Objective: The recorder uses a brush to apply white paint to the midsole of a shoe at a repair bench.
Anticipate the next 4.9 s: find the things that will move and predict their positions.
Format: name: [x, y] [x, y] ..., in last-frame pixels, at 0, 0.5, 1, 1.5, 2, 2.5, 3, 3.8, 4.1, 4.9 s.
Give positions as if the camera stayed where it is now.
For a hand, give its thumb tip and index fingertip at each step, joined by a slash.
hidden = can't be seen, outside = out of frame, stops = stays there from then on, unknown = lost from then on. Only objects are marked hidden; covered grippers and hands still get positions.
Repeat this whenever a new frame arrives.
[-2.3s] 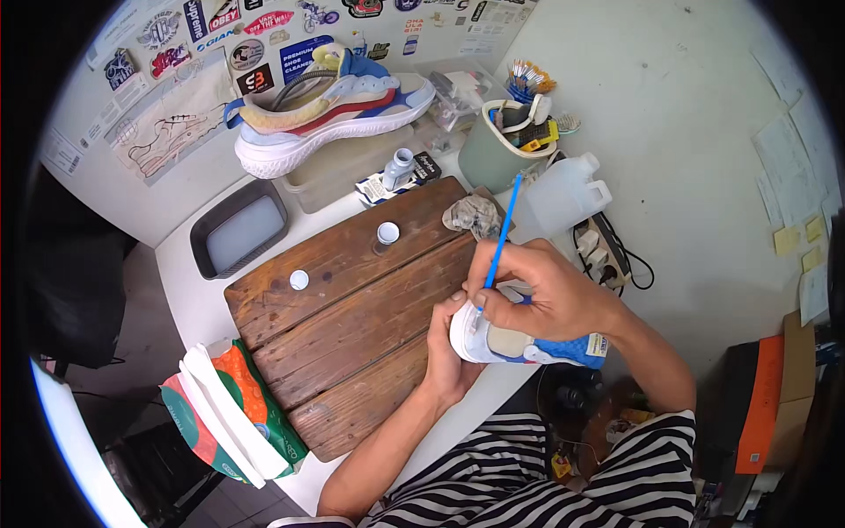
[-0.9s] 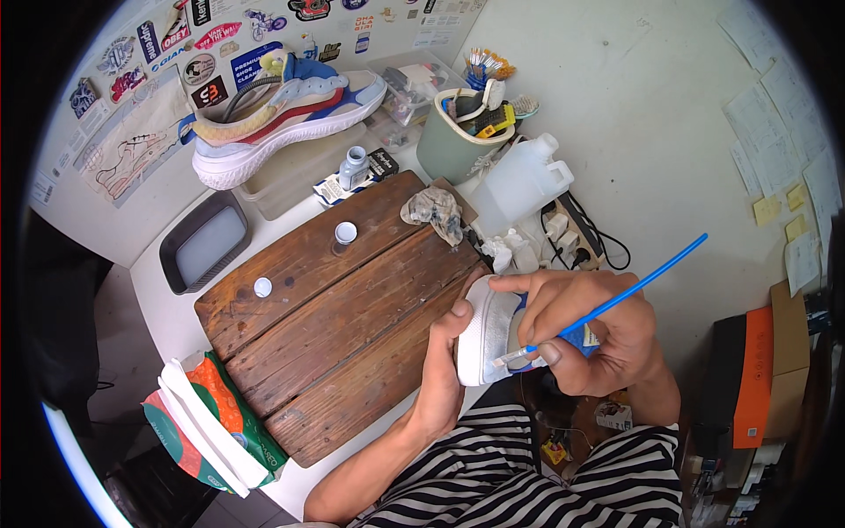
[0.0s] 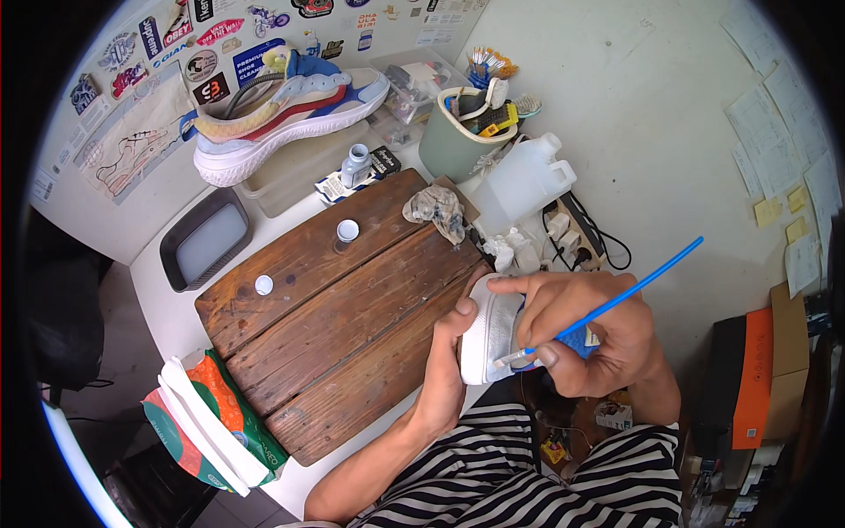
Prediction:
blue-handled paintbrush: [603, 308] [601, 289] [607, 287] [606, 324] [608, 282] [596, 277] [597, 276] [606, 332] [599, 338] [600, 328]
white, blue and red sneaker: [518, 334] [522, 334] [523, 334] [516, 334] [521, 333] [520, 335] [519, 336] [506, 333] stops
right hand: [545, 339]/[537, 337] [532, 329]/[535, 322] [540, 325]/[543, 318] [534, 350]/[536, 353] [541, 316]/[542, 309] [539, 313]/[534, 310] [540, 310]/[540, 307] [538, 341]/[539, 344] [529, 354]/[533, 349] [533, 341]/[536, 338]

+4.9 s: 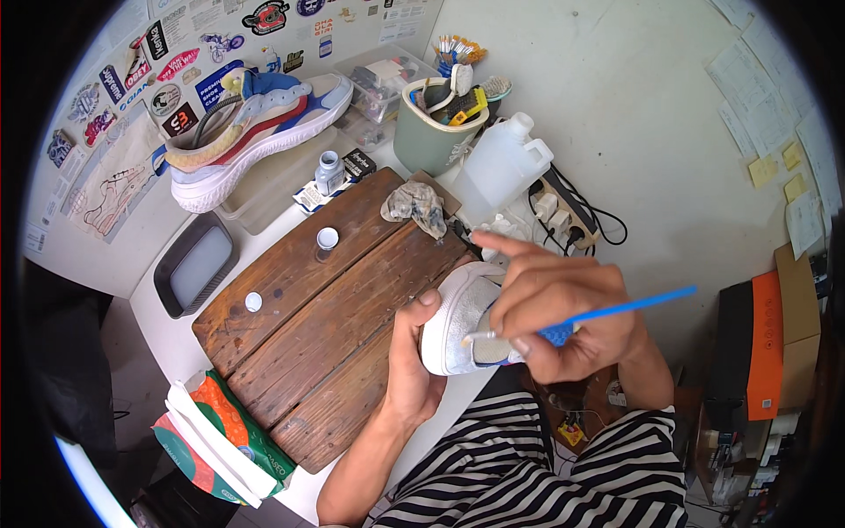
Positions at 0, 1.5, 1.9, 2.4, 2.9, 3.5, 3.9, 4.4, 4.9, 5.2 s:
blue-handled paintbrush: [584, 317] [586, 361] [571, 204] [352, 172] [340, 187] [555, 228] [598, 345] [589, 353] [588, 364] [589, 362]
white, blue and red sneaker: [487, 323] [486, 325] [501, 329] [491, 336] [489, 339] [499, 347] [505, 351] [500, 354] stops
left hand: [420, 289]/[471, 283] [428, 292]/[474, 298] [430, 294]/[476, 285] [425, 304]/[472, 285] [431, 310]/[476, 283] [445, 319]/[493, 286] [461, 335]/[502, 288] stops
right hand: [512, 336]/[512, 334] [502, 358]/[501, 363] [531, 247]/[519, 235] [347, 209]/[342, 202] [339, 217]/[335, 210] [524, 252]/[519, 236] [542, 367]/[548, 359] [526, 373]/[532, 368] [523, 386]/[529, 383] [523, 381]/[529, 377]

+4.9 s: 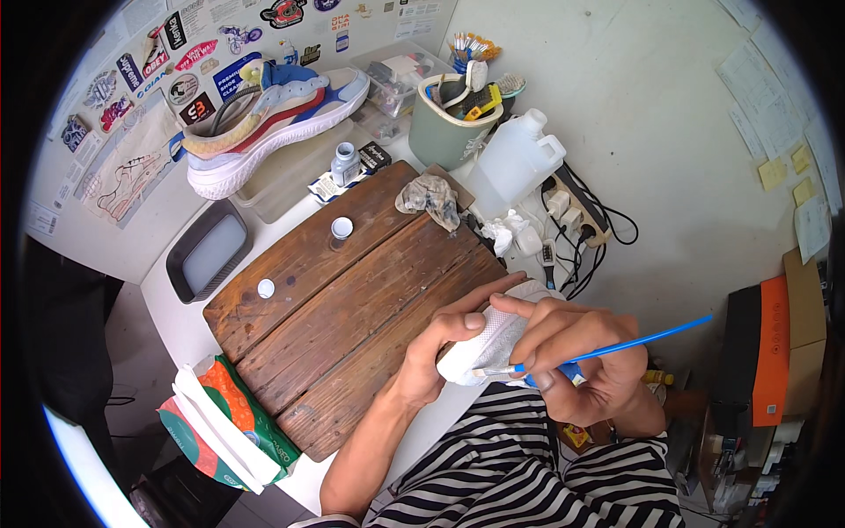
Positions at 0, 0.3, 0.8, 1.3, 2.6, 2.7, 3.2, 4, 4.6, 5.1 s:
blue-handled paintbrush: [597, 352] [598, 350] [599, 361] [613, 286] [414, 154] [549, 212] [590, 318] [586, 318] [589, 308] [583, 326]
left hand: [473, 324]/[514, 284] [474, 326]/[518, 283] [473, 325]/[520, 282] [472, 321]/[507, 287] [455, 316]/[512, 279] [463, 321]/[513, 285] stops
right hand: [532, 374]/[538, 369] [532, 369]/[538, 364] [531, 374]/[539, 370] [558, 309]/[565, 297] [404, 182]/[400, 176] [530, 225]/[524, 222] [548, 336]/[555, 327] [541, 342]/[546, 329] [550, 330]/[554, 317] [534, 350]/[541, 337]

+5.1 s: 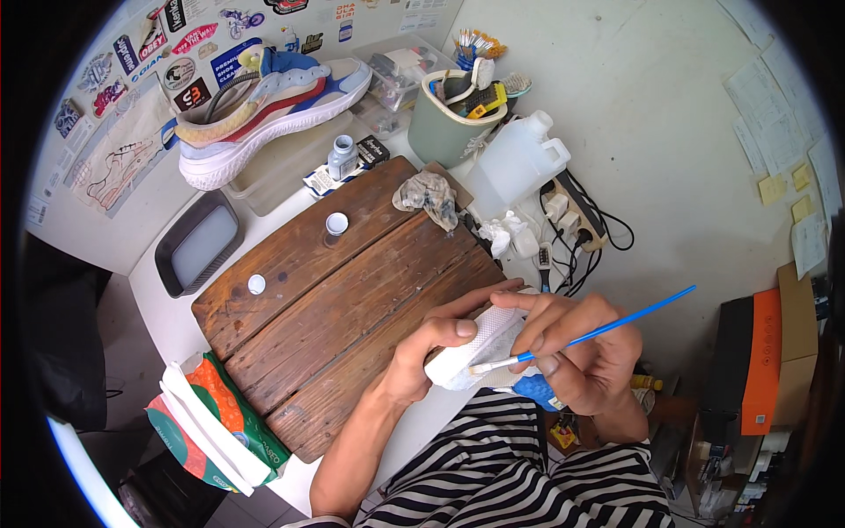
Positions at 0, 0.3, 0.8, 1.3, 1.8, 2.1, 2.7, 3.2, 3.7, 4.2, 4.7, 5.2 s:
blue-handled paintbrush: [586, 337] [591, 330] [594, 323] [435, 165] [361, 173] [367, 168] [593, 309] [585, 325] [579, 326] [584, 316] [579, 328] [586, 320]
right hand: [535, 359]/[544, 347] [539, 350]/[544, 342] [549, 343]/[554, 327] [416, 194]/[405, 185] [350, 204]/[350, 195] [356, 199]/[355, 193] [563, 322]/[568, 309] [546, 339]/[554, 326] [540, 344]/[546, 329] [550, 332]/[555, 320] [538, 349]/[543, 334] [552, 336]/[553, 325]

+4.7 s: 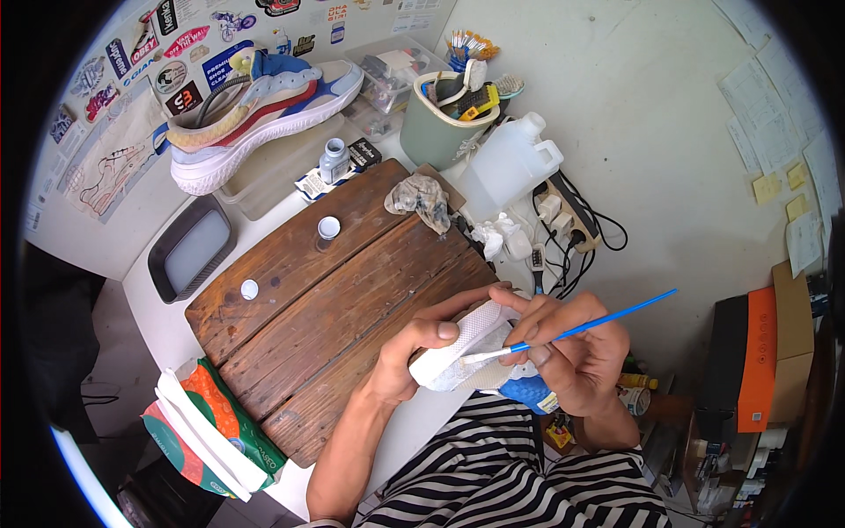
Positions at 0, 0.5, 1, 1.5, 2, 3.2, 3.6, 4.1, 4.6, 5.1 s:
blue-handled paintbrush: [573, 331] [579, 324] [585, 328] [577, 334] [593, 276] [346, 175] [436, 139] [579, 310] [567, 324] [566, 324]
white, blue and red sneaker: [490, 355] [492, 356] [495, 357] [492, 357] [495, 351] [487, 334] stops
left hand: [443, 333]/[500, 293] [447, 334]/[494, 292] [446, 335]/[502, 295] [445, 335]/[500, 292] [440, 332]/[495, 296] [425, 297]/[470, 280] [423, 293]/[471, 288] stops
right hand: [532, 353]/[536, 338] [546, 340]/[546, 329] [547, 344]/[553, 330] [530, 354]/[537, 340] [574, 284]/[577, 276] [341, 208]/[340, 203] [416, 162]/[411, 158] [536, 329]/[543, 318] [514, 342]/[515, 337] [510, 343]/[511, 338]

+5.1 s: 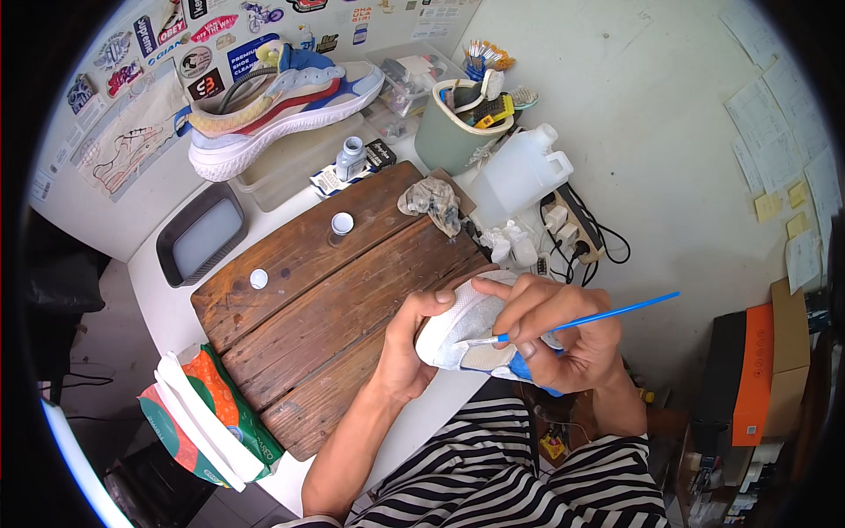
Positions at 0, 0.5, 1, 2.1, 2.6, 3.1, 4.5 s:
blue-handled paintbrush: [572, 323] [567, 337] [569, 328] [575, 323] [565, 352] [581, 335] [373, 176]
right hand: [518, 340]/[519, 334] [513, 355]/[516, 347] [514, 343]/[518, 334] [513, 334]/[520, 331] [505, 363]/[509, 358] [523, 345]/[528, 340] [362, 203]/[361, 196]

